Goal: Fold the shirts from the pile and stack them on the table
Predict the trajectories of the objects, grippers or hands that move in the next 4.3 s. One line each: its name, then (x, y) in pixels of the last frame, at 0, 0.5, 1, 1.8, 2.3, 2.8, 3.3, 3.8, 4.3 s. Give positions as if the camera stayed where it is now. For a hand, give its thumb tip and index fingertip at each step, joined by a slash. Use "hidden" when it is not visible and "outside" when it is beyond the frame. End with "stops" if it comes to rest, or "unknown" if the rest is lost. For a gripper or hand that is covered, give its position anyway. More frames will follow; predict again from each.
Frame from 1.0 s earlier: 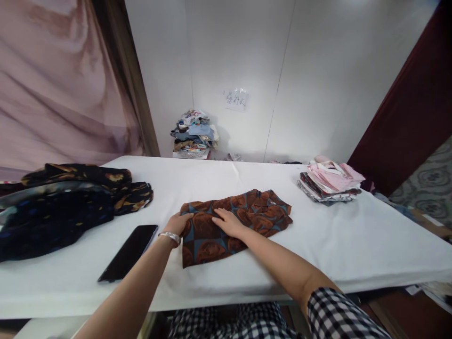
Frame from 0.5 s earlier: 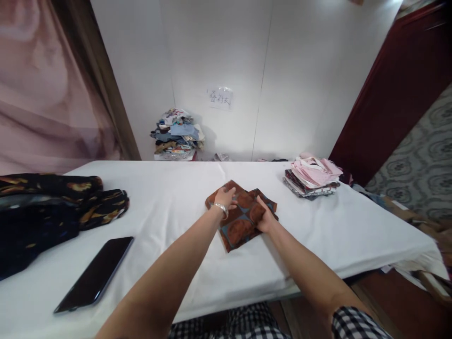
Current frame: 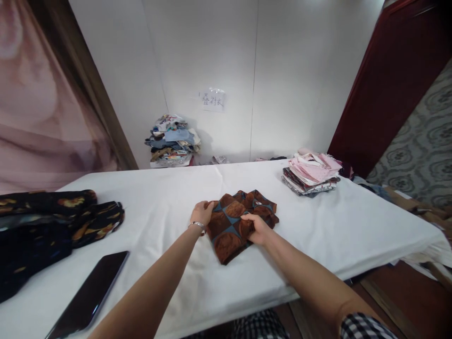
brown and blue patterned shirt: (239, 222) (237, 225) (236, 226) (236, 225) (230, 179) (222, 239) stops
left hand: (213, 204)/(213, 205) (211, 206)/(208, 204) (210, 207)/(209, 209) (231, 204)/(228, 206) (209, 172)/(211, 169) (197, 271)/(198, 265) (203, 229)/(204, 232) (193, 244)/(190, 239) (221, 254)/(223, 260)
right hand: (241, 218)/(237, 216) (242, 231)/(238, 213) (246, 231)/(247, 214) (244, 230)/(245, 236) (253, 183)/(256, 181) (254, 251)/(250, 250) (246, 219)/(246, 209) (255, 229)/(254, 215) (238, 251)/(230, 256)

